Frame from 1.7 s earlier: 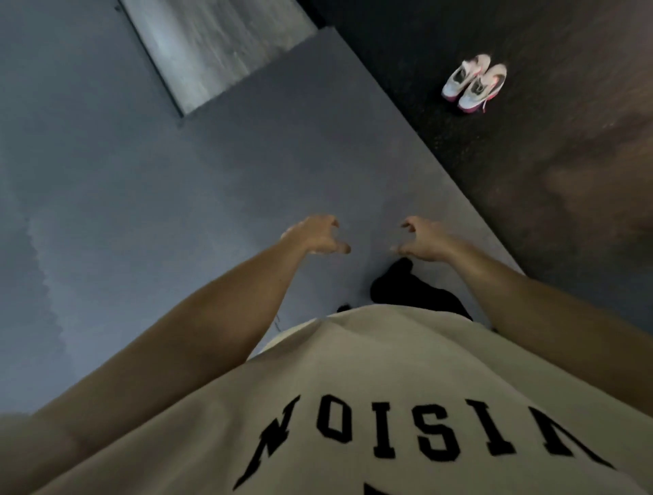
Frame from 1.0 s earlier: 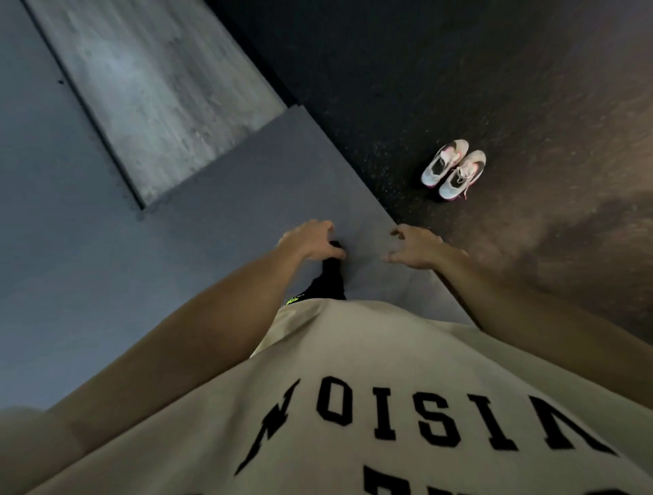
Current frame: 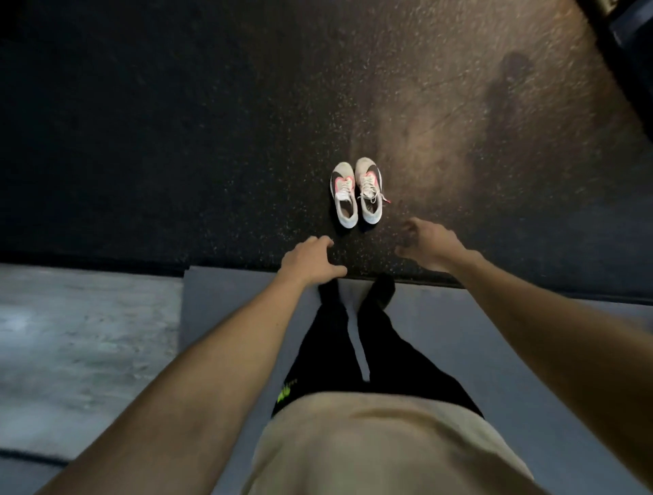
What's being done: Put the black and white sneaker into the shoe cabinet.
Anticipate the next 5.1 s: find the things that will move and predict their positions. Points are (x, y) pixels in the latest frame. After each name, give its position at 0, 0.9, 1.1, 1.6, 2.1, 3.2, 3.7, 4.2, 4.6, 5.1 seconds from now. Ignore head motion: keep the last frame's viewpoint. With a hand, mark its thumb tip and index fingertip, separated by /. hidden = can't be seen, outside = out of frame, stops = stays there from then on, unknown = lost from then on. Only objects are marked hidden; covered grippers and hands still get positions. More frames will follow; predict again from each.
black and white sneaker with pink trim: (344, 194) (344, 194) (343, 192) (340, 197) (334, 175) (447, 150) (562, 290) outside outside outside
black and white sneaker with pink trim: (369, 190) (369, 190) (370, 191) (369, 196) (376, 173) (517, 185) (597, 380) outside outside outside
left hand: (346, 270)/(330, 243) (351, 225)/(348, 217) (350, 225)/(349, 218) (346, 227)/(348, 225) (342, 225)/(342, 220) (420, 224)/(423, 224) (478, 335)/(484, 331) outside outside outside
right hand: (392, 250)/(401, 225) (365, 222)/(367, 209) (371, 220)/(370, 214) (367, 226)/(365, 221) (374, 224)/(369, 219) (461, 255)/(466, 249) (492, 401)/(496, 397) outside outside outside

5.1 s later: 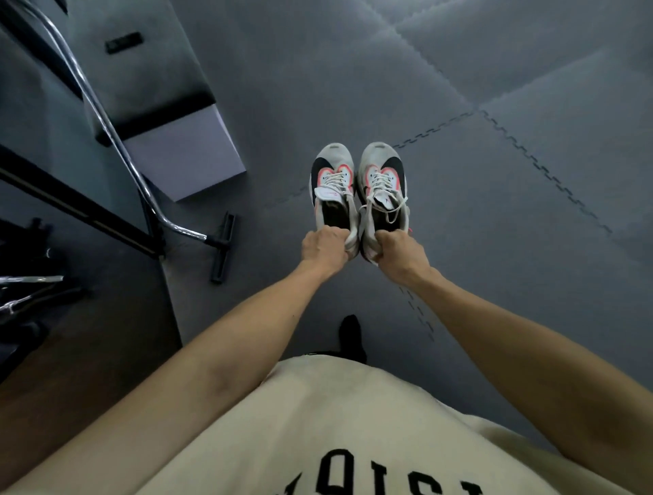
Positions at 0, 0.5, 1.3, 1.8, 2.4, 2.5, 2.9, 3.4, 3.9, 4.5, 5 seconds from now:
black and white sneaker with pink trim: (335, 197) (366, 72) outside outside outside outside outside outside outside outside outside
black and white sneaker with pink trim: (384, 199) (406, 68) outside outside outside outside outside outside outside outside outside
left hand: (345, 245)/(345, 243) (373, 112)/(373, 111) outside outside outside outside outside outside outside outside outside
right hand: (383, 252)/(383, 248) (404, 113)/(405, 111) outside outside outside outside outside outside outside outside outside

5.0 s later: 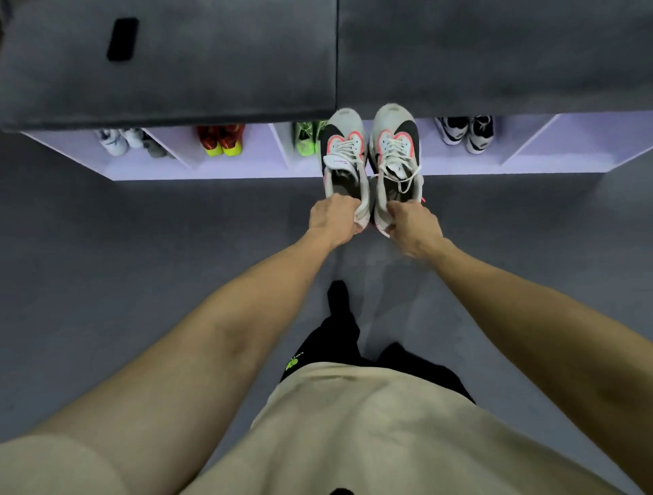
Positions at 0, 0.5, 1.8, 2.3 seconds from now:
black and white sneaker with pink trim: (344, 166) (344, 169) (353, 133) (354, 134)
black and white sneaker with pink trim: (396, 165) (375, 168) (374, 133) (373, 134)
left hand: (359, 223)/(354, 217) (354, 206)/(350, 204) (357, 150)/(356, 142) (355, 158)/(357, 134)
right hand: (395, 225)/(395, 219) (375, 206)/(375, 203) (368, 146)/(371, 141) (367, 154)/(369, 134)

